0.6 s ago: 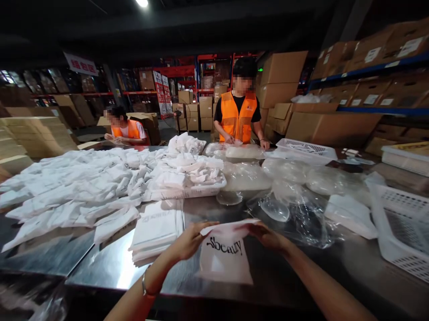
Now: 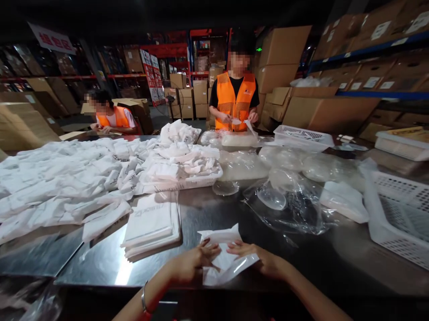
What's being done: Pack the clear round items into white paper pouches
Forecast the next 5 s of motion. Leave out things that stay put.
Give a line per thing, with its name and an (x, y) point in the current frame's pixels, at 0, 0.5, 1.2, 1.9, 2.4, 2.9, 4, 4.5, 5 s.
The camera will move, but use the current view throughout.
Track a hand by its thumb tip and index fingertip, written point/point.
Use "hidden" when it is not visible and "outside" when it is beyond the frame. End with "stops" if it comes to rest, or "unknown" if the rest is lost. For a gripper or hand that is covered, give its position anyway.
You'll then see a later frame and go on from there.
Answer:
white paper pouch: (224, 255) (224, 248) (221, 249) (220, 272) hidden hidden hidden hidden hidden
white paper pouch: (150, 218) (150, 218) (150, 218) (150, 218) (150, 218) (152, 215) (138, 223) (246, 288) (239, 274)
clear round disc: (271, 197) (271, 197) (271, 197) (271, 197) (271, 197) (273, 197) hidden (234, 200) (235, 316)
left hand: (207, 277)/(224, 277) (202, 244)/(206, 254) (191, 244)/(195, 242) (206, 264)/(208, 252) unknown
right hand: (243, 265)/(228, 262) (245, 243)/(241, 252) (239, 236)/(241, 245) (239, 255)/(219, 260) (277, 188)/(279, 184) (272, 205)/(266, 203) unknown

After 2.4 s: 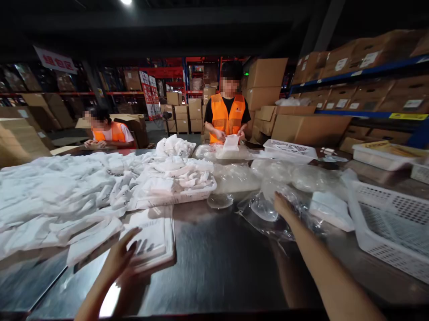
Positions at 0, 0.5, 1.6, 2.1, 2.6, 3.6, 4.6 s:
white paper pouch: (147, 234) (145, 230) (132, 237) (239, 299) (230, 282) (197, 239) (197, 251)
clear round disc: (264, 208) (264, 208) hidden (226, 211) outside (225, 264) (213, 309)
right hand: (268, 199)/(270, 195) (264, 217)/(259, 215) unknown

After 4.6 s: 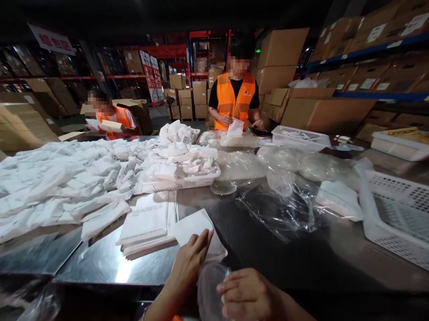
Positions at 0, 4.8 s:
white paper pouch: (200, 235) (217, 246)
left hand: (197, 250)/(212, 230) (203, 269)/(212, 254)
right hand: (231, 314)/(225, 309) (280, 267)/(268, 256)

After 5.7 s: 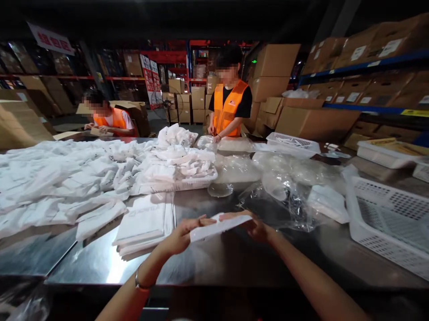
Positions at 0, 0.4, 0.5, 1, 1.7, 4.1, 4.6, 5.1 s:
white paper pouch: (220, 226) (217, 254) (219, 253) (212, 245) (210, 249) hidden hidden hidden
white paper pouch: (142, 220) (142, 220) (142, 220) (142, 220) (142, 220) (142, 220) (152, 214) (153, 212)
left hand: (203, 225)/(197, 238) (199, 280)/(207, 288) (205, 285)/(211, 288) (192, 238)/(195, 243) (185, 240)/(185, 248) unknown
right hand: (234, 221)/(228, 227) (238, 275)/(224, 267) (240, 277)/(225, 266) (232, 237)/(229, 243) (232, 240)/(232, 252) unknown

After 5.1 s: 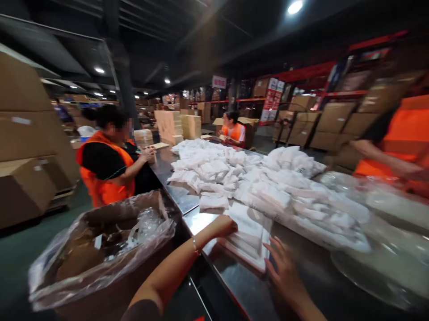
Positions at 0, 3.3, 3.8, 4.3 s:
white paper pouch: (245, 227) outside outside outside
left hand: (238, 231)/(234, 231) (298, 320)/outside outside outside
right hand: (269, 261)/(263, 248) outside outside outside

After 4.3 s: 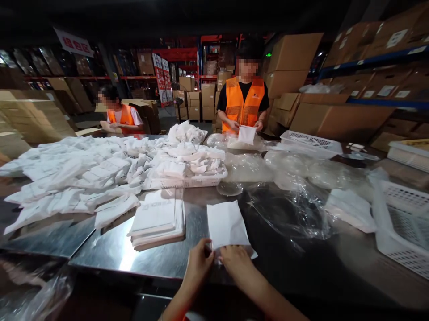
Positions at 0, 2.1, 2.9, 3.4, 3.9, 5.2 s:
white paper pouch: (227, 227) (222, 266) (229, 256) (229, 245) (229, 238) (227, 236)
right hand: (221, 255)/(218, 252) (239, 233)/(222, 230) (246, 265)/(230, 257) (252, 260)/(243, 255) (252, 241)/(246, 250) (235, 237)/(231, 221)

